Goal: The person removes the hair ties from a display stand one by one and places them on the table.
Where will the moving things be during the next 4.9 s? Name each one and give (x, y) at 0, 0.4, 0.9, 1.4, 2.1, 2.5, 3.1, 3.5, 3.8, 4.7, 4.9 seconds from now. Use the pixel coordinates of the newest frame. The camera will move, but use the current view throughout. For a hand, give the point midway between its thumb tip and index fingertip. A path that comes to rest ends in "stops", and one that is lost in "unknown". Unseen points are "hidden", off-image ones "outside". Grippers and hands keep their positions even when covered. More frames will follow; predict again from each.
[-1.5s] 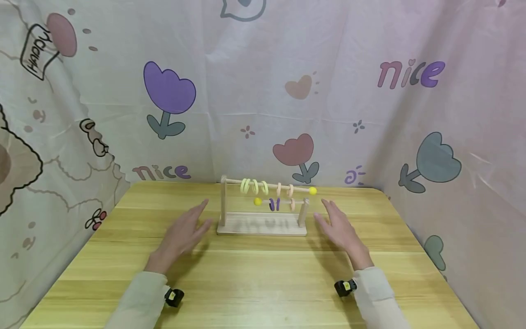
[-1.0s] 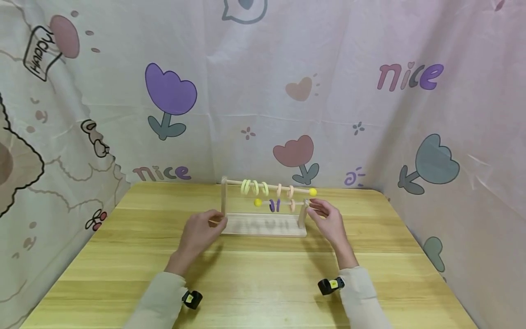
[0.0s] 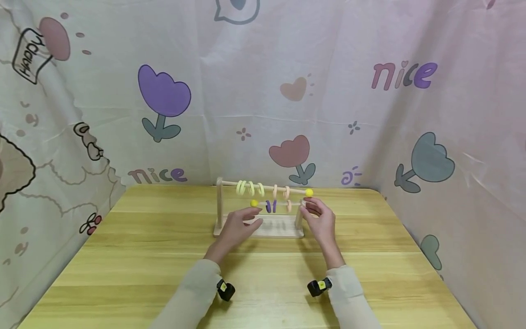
purple hair tie: (268, 207) (268, 207) (268, 206) (266, 206) (261, 205) (258, 205) (251, 204) (248, 205) (247, 206) (240, 215) (235, 218)
left hand: (257, 217) (264, 216) (265, 217) (262, 215) (257, 215) (253, 214) (246, 213) (244, 214) (242, 215) (232, 226) (227, 229)

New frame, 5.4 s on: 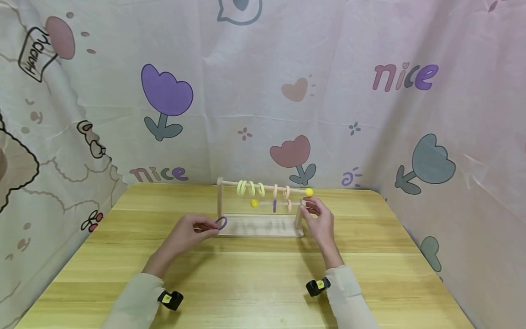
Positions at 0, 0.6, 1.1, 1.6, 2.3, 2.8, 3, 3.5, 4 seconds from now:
purple hair tie: (221, 223) (202, 231) (185, 236) (175, 242) (167, 250) (167, 255) (169, 256) stops
left hand: (211, 234) (192, 241) (174, 246) (162, 252) (155, 260) (155, 265) (157, 267) (159, 268) (161, 261)

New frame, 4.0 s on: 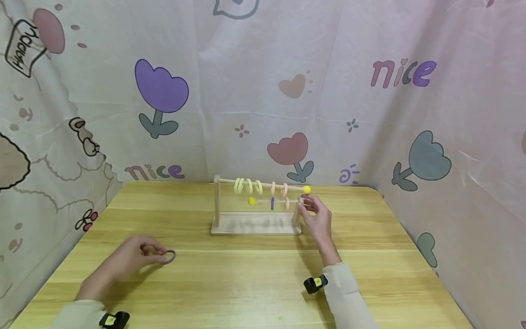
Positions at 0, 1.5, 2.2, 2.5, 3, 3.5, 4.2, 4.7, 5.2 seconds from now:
left hand: (158, 260) (221, 233) (249, 221) (254, 215) (262, 214) (266, 212) (268, 213) (267, 210) (264, 211)

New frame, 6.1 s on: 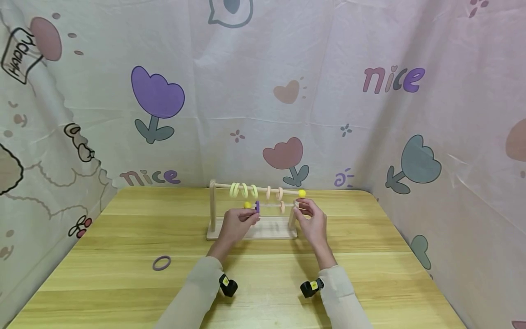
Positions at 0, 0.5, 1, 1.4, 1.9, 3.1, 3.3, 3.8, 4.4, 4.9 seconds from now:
purple hair tie: (257, 207) (254, 208) (252, 207) (249, 206) (244, 205) (234, 221) (232, 224) (225, 233) (211, 240) (202, 243)
left hand: (253, 216) (250, 216) (247, 216) (243, 216) (239, 215) (226, 232) (222, 235) (214, 243) (198, 250) (191, 253)

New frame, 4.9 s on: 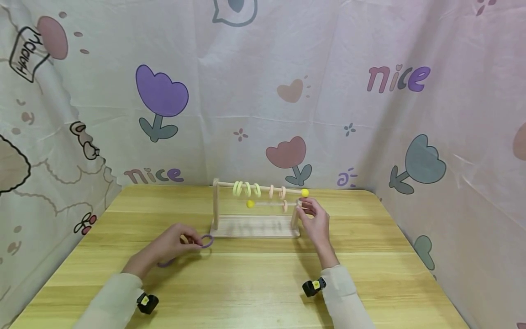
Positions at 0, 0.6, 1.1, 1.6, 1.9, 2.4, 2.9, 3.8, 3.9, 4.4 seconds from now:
purple hair tie: (205, 241) (197, 244) (190, 248) (187, 254) (184, 255) (183, 258) stops
left hand: (194, 251) (185, 253) (178, 257) (175, 263) (173, 265) (172, 268) (169, 263) (201, 249) (207, 248) (231, 238)

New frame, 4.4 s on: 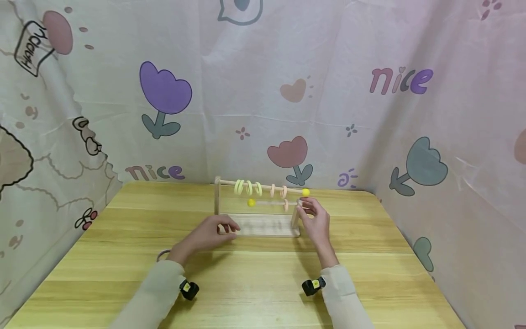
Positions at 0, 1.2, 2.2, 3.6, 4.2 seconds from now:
peach pink hair tie: (286, 207) (286, 207) (286, 207) (282, 206) (273, 204)
left hand: (231, 236) (267, 222) (279, 217) (279, 211) (270, 211)

